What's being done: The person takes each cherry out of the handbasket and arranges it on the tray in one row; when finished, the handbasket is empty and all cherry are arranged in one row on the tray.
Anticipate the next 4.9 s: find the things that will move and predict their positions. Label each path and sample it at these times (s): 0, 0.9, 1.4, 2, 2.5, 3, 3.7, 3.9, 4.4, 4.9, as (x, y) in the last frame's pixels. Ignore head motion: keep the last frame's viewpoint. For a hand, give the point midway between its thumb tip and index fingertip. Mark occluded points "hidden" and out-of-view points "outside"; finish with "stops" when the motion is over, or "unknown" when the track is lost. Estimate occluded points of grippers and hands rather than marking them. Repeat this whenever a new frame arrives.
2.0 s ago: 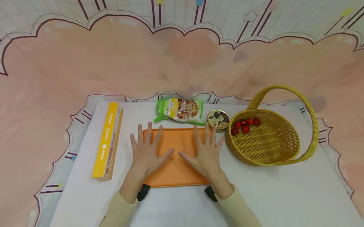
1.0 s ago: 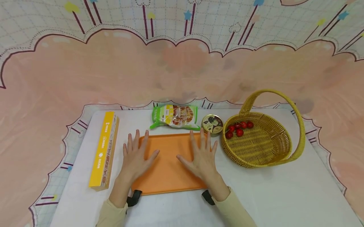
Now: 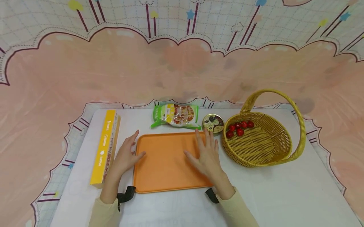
red cherry: (240, 132) (240, 132) (240, 132) (238, 134) (235, 127) (185, 137) (158, 152) stops
left hand: (138, 142) (136, 149) stops
right hand: (187, 140) (223, 119) (240, 122) (233, 132) (233, 124) (181, 133) (153, 150) (158, 146) (193, 123) (229, 121)

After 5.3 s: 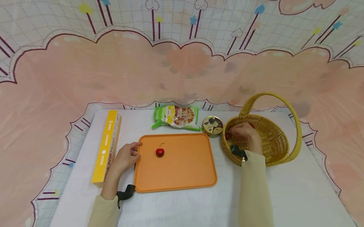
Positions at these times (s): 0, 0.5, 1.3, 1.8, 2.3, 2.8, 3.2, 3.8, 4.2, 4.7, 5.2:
red cherry: (228, 136) (229, 136) (226, 128) (188, 138) (173, 148) (168, 151) stops
right hand: (226, 131) (222, 134) (223, 125) (186, 136) (171, 146) (167, 150) (168, 150) (200, 123) (232, 117) (234, 123) (231, 127)

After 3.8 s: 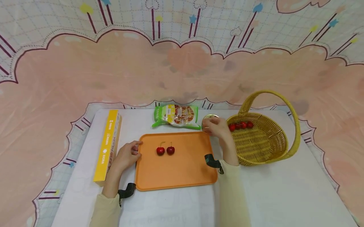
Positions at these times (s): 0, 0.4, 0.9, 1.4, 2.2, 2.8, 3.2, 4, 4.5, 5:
red cherry: (244, 125) hidden hidden hidden (237, 131) (237, 127) (221, 122) (179, 150) stops
right hand: (200, 121) (231, 116) (234, 121) (231, 125) (236, 124) (238, 121) (224, 115) (178, 140) (173, 141) (174, 146)

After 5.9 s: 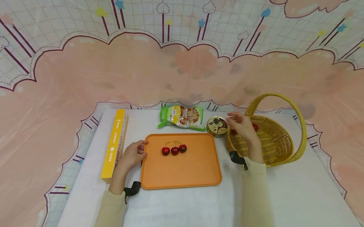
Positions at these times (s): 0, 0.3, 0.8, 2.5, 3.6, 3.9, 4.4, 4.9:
red cherry: (255, 127) hidden hidden (251, 133) (249, 130) (242, 129) (210, 135) (192, 148)
right hand: (223, 117) (240, 121) (243, 124) (251, 132) (245, 127) (237, 127) (207, 134) (188, 147)

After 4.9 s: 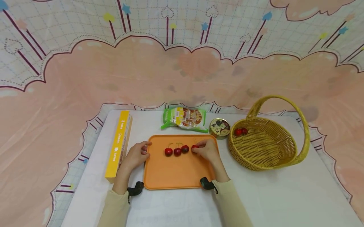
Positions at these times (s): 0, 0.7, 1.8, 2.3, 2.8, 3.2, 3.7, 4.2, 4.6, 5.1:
red cherry: (245, 131) (245, 131) (245, 131) (245, 131) (245, 131) (245, 132) (241, 130) (214, 133) (202, 147) (200, 149)

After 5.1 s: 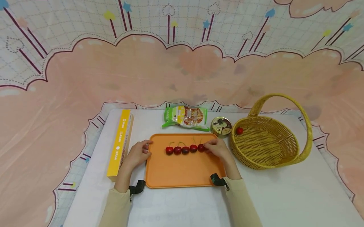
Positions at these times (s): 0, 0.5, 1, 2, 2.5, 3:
red cherry: (239, 131) (239, 131) (239, 131) (241, 131) (221, 131) hidden
right hand: (201, 145) (218, 130) (241, 126) (235, 129) (219, 130) unknown

